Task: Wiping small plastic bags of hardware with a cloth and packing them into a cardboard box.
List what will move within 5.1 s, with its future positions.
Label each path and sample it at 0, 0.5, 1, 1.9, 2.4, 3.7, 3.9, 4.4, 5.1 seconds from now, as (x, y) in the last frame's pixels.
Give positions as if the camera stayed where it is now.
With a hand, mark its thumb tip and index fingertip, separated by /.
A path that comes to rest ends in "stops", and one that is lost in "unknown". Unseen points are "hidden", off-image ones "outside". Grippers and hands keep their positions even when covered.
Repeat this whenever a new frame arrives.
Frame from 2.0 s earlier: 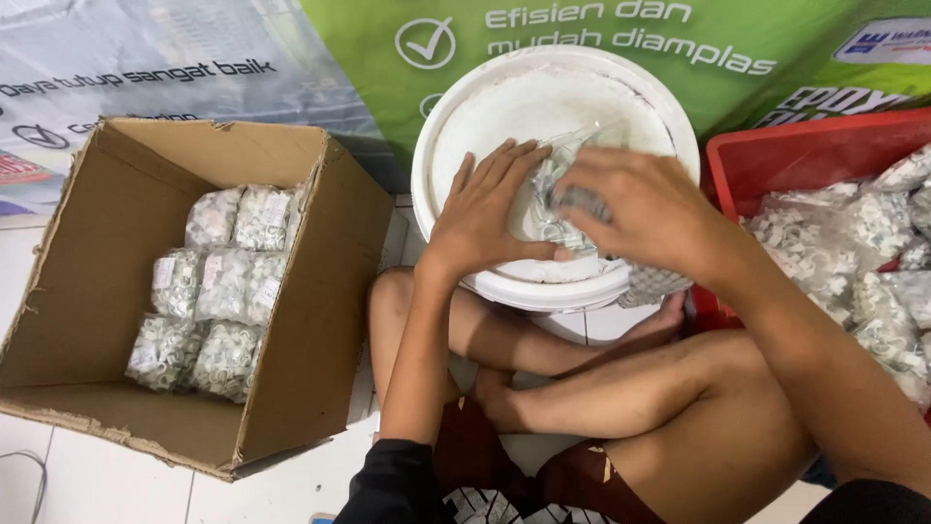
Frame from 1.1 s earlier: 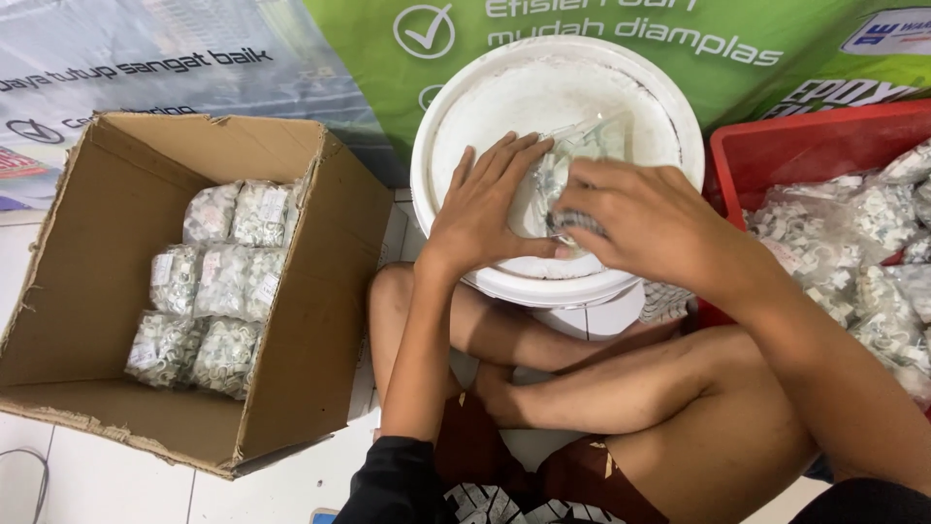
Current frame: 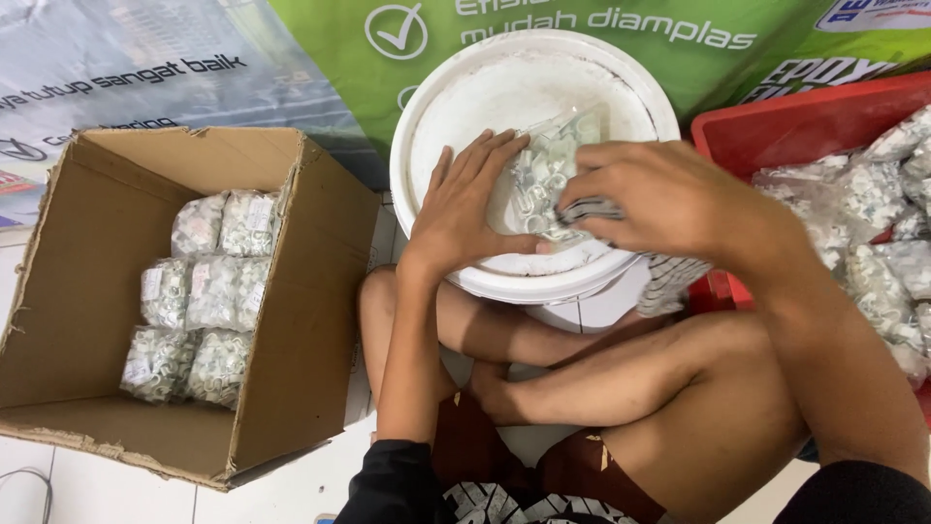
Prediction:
checkered cloth: (655, 262) (661, 259) (658, 264) (634, 280) (638, 276) (623, 280) (623, 268) (622, 272) (643, 270)
right hand: (586, 222)/(569, 213) (594, 215)/(579, 197) (570, 224)/(566, 197) (589, 221)/(595, 192) (577, 208)/(581, 185) (582, 202)/(566, 189) (589, 176)/(576, 158) (586, 192)/(567, 167) (616, 190)/(600, 175)

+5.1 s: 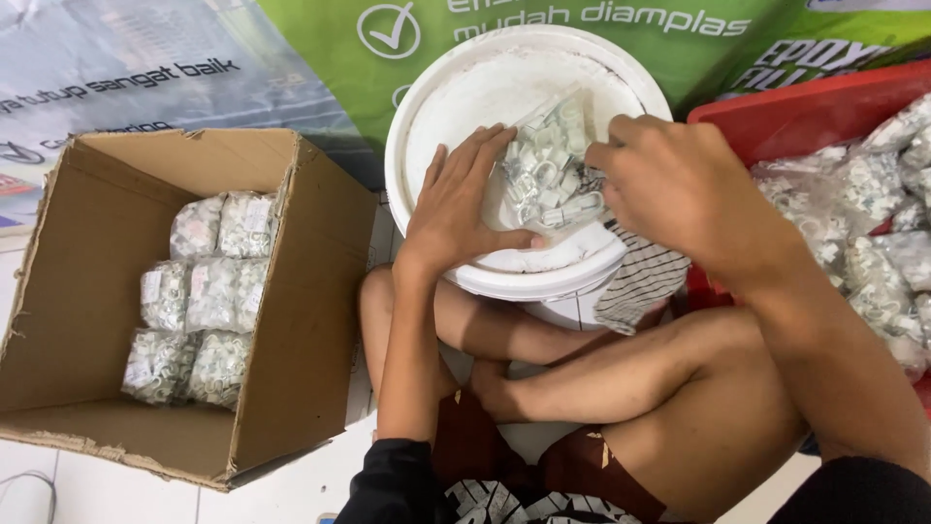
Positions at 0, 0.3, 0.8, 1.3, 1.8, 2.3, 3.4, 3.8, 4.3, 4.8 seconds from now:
checkered cloth: (640, 265) (617, 276) (640, 216) (644, 216) (641, 220) (640, 227) (647, 242) (610, 293) (640, 263) (652, 277)
right hand: (611, 185)/(595, 171) (578, 203)/(562, 192) (597, 115)/(583, 94) (606, 126)/(589, 109) (587, 134)/(579, 117) (598, 137)/(576, 110) (602, 173)/(592, 150) (553, 240)/(541, 222) (582, 202)/(576, 188) (594, 217)/(579, 195)

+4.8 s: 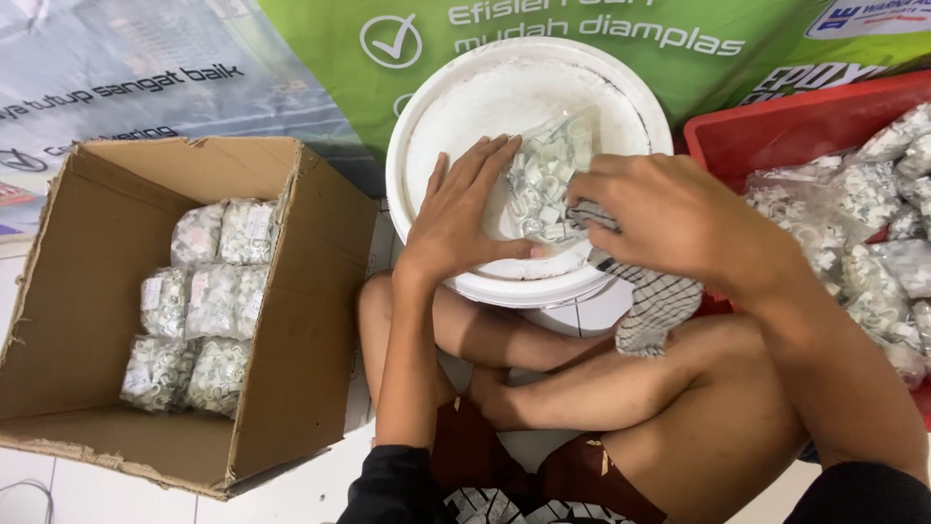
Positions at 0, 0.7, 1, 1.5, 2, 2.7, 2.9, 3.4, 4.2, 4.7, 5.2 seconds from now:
clear plastic bag of white clips: (550, 180) (553, 176) (552, 176) (554, 178) (538, 197) (560, 148) (529, 209) (536, 215) (548, 198) (564, 189) (559, 178)
checkered cloth: (649, 284) (633, 310) (654, 305) (665, 304) (608, 263) (587, 278) (575, 267) (589, 260) (615, 236) (654, 236) (661, 260)
left hand: (545, 252)/(520, 140) (543, 257)/(520, 139) (542, 260)/(520, 141) (546, 259)/(520, 140) (543, 266)/(519, 139) (542, 263)/(510, 145) (544, 264)/(504, 152) (545, 263)/(512, 134) (548, 264)/(523, 146) stops
right hand: (591, 224)/(577, 203) (569, 269)/(556, 246) (596, 249)/(587, 218) (617, 239)/(609, 227) (543, 186)/(539, 156) (510, 192)/(505, 178) (516, 175)/(508, 164) (516, 207)/(496, 178) (550, 154)/(533, 137) (604, 157)/(591, 139) (593, 201)/(591, 198)

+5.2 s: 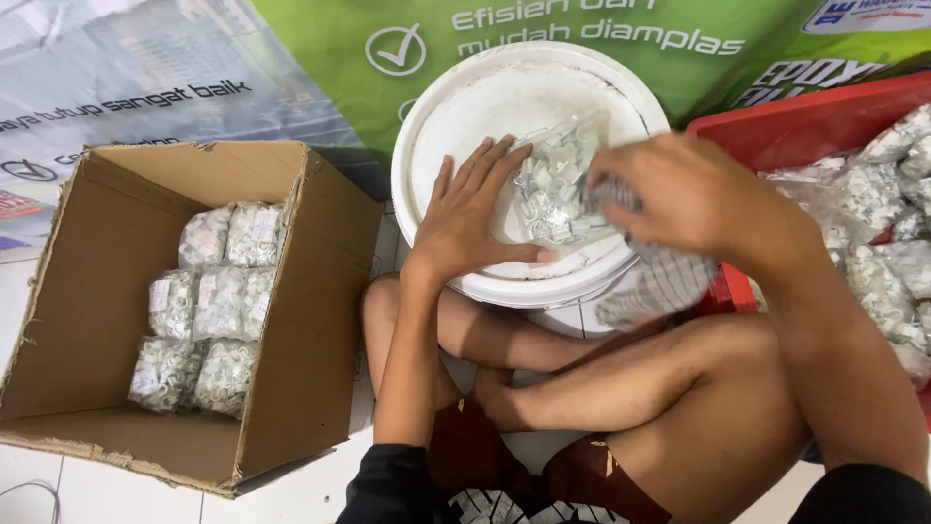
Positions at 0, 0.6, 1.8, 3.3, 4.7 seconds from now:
checkered cloth: (662, 262) (613, 283) (649, 282) (639, 239) (657, 293)
right hand: (595, 204)/(593, 201) (549, 201)/(545, 182) (578, 224)/(576, 215) (569, 154)/(558, 132) (575, 266)/(547, 244)

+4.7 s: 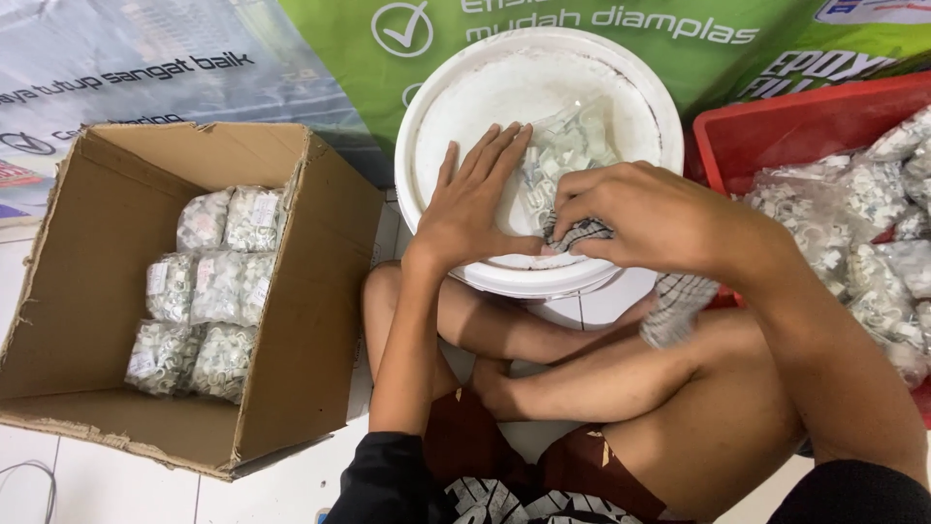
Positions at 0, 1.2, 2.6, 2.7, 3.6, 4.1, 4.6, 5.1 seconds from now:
clear plastic bag of white clips: (567, 160) (572, 172) (566, 181) (567, 181) (564, 185) (561, 174) (571, 169) (556, 194)
checkered cloth: (662, 284) (698, 229) (618, 266) (622, 268) (614, 277) (603, 289) (570, 298) (598, 283)
right hand: (580, 255)/(552, 233) (653, 157)/(652, 147) (621, 176)/(570, 156) (613, 191)/(549, 181) (586, 187)/(555, 168) (558, 214)/(532, 190) (545, 234)/(542, 176) (577, 199)/(554, 160)

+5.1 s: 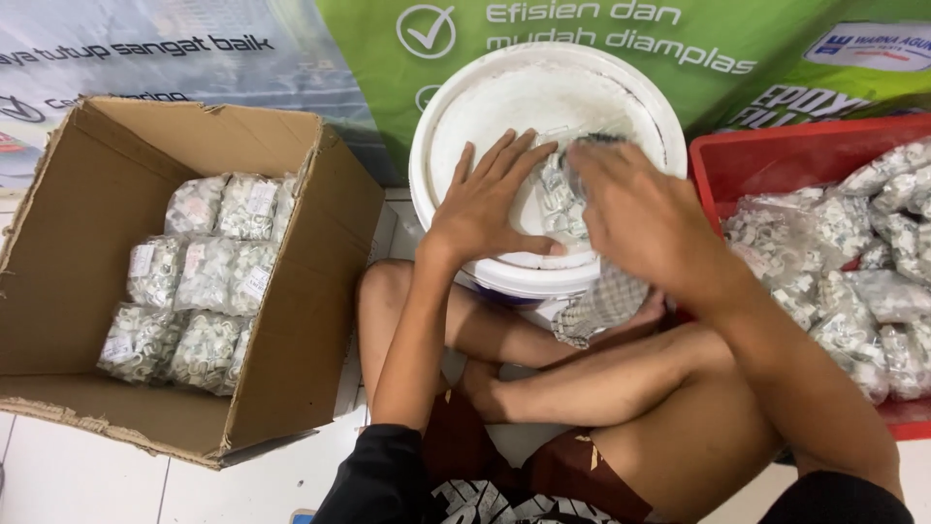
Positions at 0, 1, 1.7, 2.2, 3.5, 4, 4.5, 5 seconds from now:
clear plastic bag of white clips: (570, 196) (580, 187) (585, 171) (586, 183) (581, 178) (580, 178) (565, 157) (549, 198)
checkered cloth: (608, 282) (630, 278) (631, 301) (645, 279) (566, 251) (665, 284) (672, 249) (688, 218)
left hand: (559, 254)/(557, 145) (564, 254)/(557, 144) (552, 256)/(554, 145) (567, 255)/(555, 146) (541, 236)/(540, 144) (566, 243)/(535, 137) (557, 158)/(521, 124) (491, 181)/(516, 154)
right hand: (593, 201)/(573, 163) (604, 201)/(569, 162) (581, 235)/(532, 233) (640, 188)/(572, 159) (598, 294)/(522, 249) (673, 181)/(652, 181) (594, 149)/(609, 121) (612, 168)/(642, 106)

